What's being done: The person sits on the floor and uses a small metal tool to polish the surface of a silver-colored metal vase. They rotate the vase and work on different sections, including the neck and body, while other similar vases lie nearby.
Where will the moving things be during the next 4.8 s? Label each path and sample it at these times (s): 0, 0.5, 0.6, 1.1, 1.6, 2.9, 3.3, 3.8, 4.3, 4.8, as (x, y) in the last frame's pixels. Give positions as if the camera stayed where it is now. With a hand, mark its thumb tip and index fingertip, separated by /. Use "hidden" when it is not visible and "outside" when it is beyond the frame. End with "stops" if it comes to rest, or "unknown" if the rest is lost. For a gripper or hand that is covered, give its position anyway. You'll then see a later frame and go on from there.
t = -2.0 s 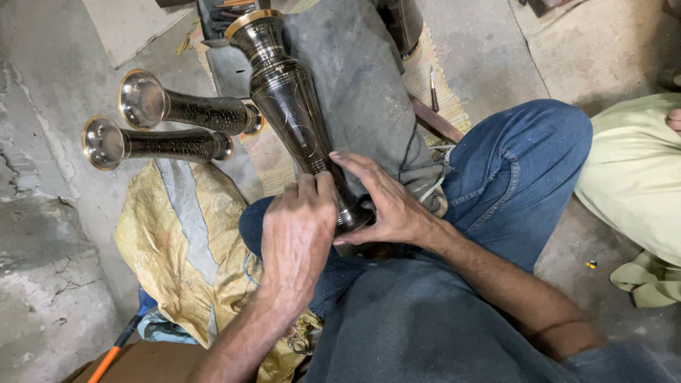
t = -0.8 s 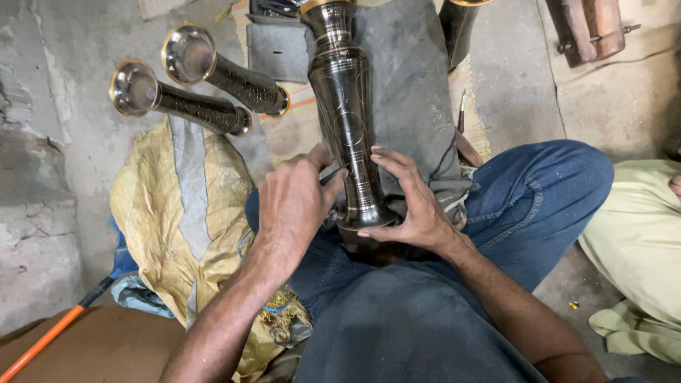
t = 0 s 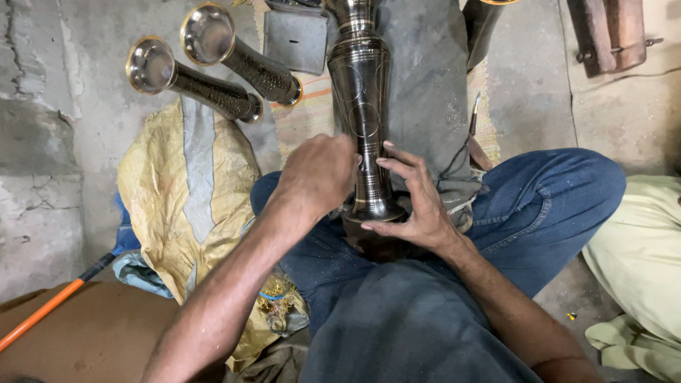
dark silver vase with gold rim: (362, 106) (363, 102) (363, 102) (333, 179) (193, 139) (206, 141) stops
dark silver vase with gold rim: (481, 27) (481, 27) (481, 27) (481, 27) outside (366, 118) (366, 120) (361, 125) stops
small two-pronged metal tool: hidden hidden hidden hidden hidden (305, 141) (310, 123) (312, 107) (312, 99) (318, 97)
left hand: (353, 161)/(341, 164) (336, 184)/(353, 152) (347, 186)/(382, 171) (346, 211)/(315, 171) (205, 120)/(143, 113) (326, 143)/(307, 109) (331, 121)/(313, 86) (325, 106)/(316, 88) (324, 95)/(318, 88) (325, 96)/(319, 86)
right hand: (366, 228)/(382, 159) (426, 194)/(441, 143) (454, 167)/(479, 122) (503, 52)/(550, 3) outside (359, 183)/(349, 174) (339, 101)/(375, 17) (336, 108)/(366, 41) stops

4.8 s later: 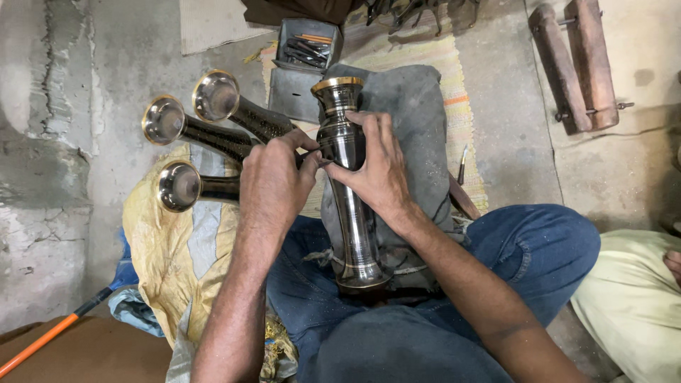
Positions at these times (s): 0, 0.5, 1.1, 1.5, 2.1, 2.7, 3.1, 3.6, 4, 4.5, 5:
small two-pronged metal tool: (310, 157) hidden hidden hidden hidden (303, 183) (305, 161) stops
left hand: (316, 157)/(311, 148) (328, 188)/(335, 172) (328, 161)/(331, 156) (324, 160)/(321, 142) (330, 151)/(317, 158) (316, 186)/(301, 162) (320, 162)/(309, 145) (315, 153)/(311, 145) (320, 154)/(317, 145) (320, 155)/(313, 148) (315, 153)/(308, 150)
right hand: (329, 168)/(353, 113) (331, 201)/(359, 117) (330, 207)/(356, 117) (331, 198)/(355, 113) (324, 190)/(353, 106) (396, 272)/(400, 260) (345, 201)/(386, 131) (328, 166)/(357, 105) (328, 170)/(357, 105) (329, 169)/(350, 114) (328, 168)/(349, 114)

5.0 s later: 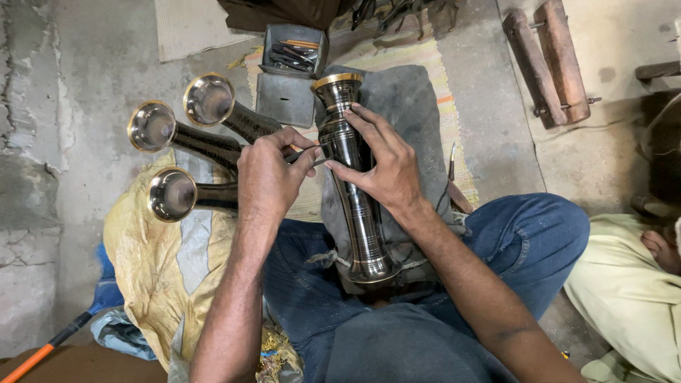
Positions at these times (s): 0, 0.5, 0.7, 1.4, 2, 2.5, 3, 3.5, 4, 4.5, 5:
small two-pronged metal tool: (304, 156) (308, 156) (309, 156) (314, 156) (311, 181) (309, 200) (305, 172) (305, 151) (303, 153) hidden hidden
left hand: (316, 153)/(308, 150) (330, 179)/(329, 166) (310, 184)/(320, 169) (316, 157)/(310, 148) (331, 153)/(318, 166) (306, 177)/(317, 187) (322, 164)/(313, 144) (318, 149)/(310, 141) (317, 151)/(312, 146) (335, 162)/(330, 149) (343, 164)/(339, 151)
right hand: (328, 168)/(349, 113) (340, 201)/(351, 117) (335, 201)/(351, 114) (336, 200)/(352, 115) (330, 197)/(348, 108) (399, 274)/(401, 266) (385, 238)/(397, 204) (327, 162)/(351, 103) (330, 166)/(351, 109) (336, 169)/(352, 109) (336, 174)/(354, 110)

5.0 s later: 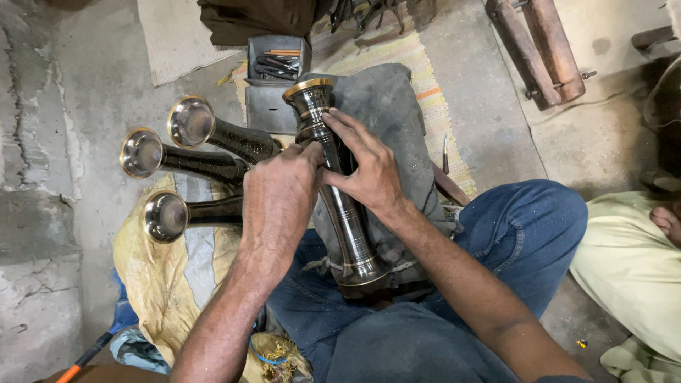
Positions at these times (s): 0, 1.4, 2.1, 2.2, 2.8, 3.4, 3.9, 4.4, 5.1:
small two-pronged metal tool: hidden hidden hidden hidden (292, 161) (292, 199) (284, 186) (284, 155) (290, 153)
left hand: (319, 171)/(313, 159) (304, 170)/(313, 157) (306, 183)/(312, 174) (303, 157)/(305, 150) (307, 166)/(295, 148) (292, 172)/(300, 187) (299, 193)/(279, 172) (297, 157)/(290, 144) (296, 154)/(291, 145)
right hand: (319, 180)/(328, 115) (317, 187)/(330, 113) (320, 209)/(329, 114) (317, 207)/(329, 114) (319, 204)/(331, 112) (360, 294)/(362, 264) (386, 275)/(389, 249) (300, 164)/(316, 98) (307, 166)/(321, 107)

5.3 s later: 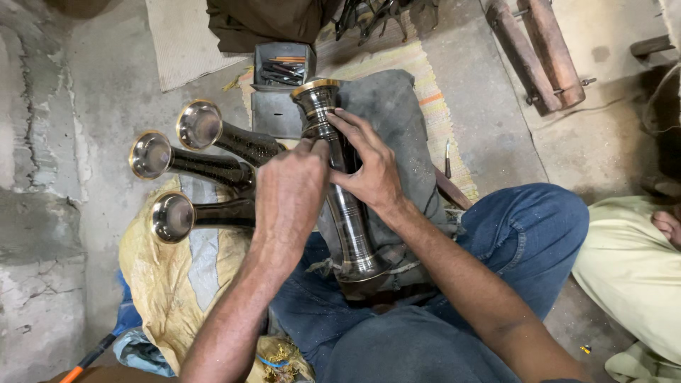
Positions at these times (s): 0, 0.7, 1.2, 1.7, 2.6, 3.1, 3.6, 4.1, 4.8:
small two-pronged metal tool: hidden hidden hidden (296, 158) hidden hidden hidden hidden (285, 199)
left hand: (308, 161)/(313, 152) (318, 168)/(321, 158) (320, 166)/(323, 158) (304, 156)/(297, 149) (313, 183)/(319, 165) (305, 185)/(308, 172) (306, 158)/(307, 143) (319, 160)/(307, 169) (304, 199)/(281, 180)
right hand: (315, 171)/(328, 108) (318, 172)/(331, 112) (318, 172)/(331, 111) (315, 170)/(331, 112) (324, 199)/(335, 116) (317, 204)/(332, 114) (321, 198)/(331, 112) (316, 197)/(327, 108) (392, 259)/(389, 247)

